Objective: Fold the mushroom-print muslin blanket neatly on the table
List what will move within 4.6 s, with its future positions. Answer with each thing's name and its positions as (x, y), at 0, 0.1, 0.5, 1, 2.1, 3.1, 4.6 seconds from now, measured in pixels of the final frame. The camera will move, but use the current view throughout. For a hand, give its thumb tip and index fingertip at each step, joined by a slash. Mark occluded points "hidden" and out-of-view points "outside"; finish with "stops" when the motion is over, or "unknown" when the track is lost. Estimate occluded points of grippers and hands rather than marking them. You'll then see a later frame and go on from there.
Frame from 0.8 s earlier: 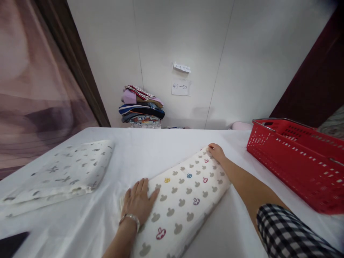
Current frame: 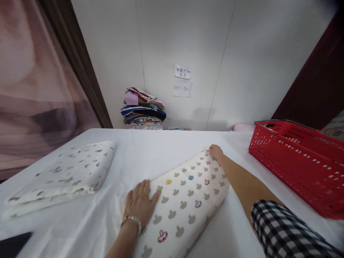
white mushroom-print muslin blanket: (182, 197) (181, 196) (181, 196) (180, 197) (182, 198) (189, 197) (192, 207)
right hand: (210, 151)/(209, 149) (210, 150)/(209, 149) (210, 151)/(208, 149) (211, 148)/(209, 148) (203, 155)/(204, 149) (175, 205)/(175, 186) outside/(154, 257)

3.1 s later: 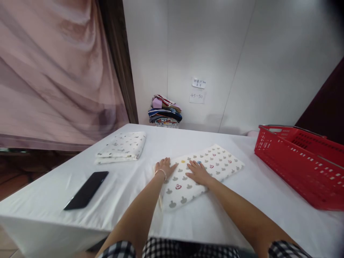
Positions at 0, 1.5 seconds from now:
right hand: (186, 174)/(187, 165) (175, 213)/(173, 193)

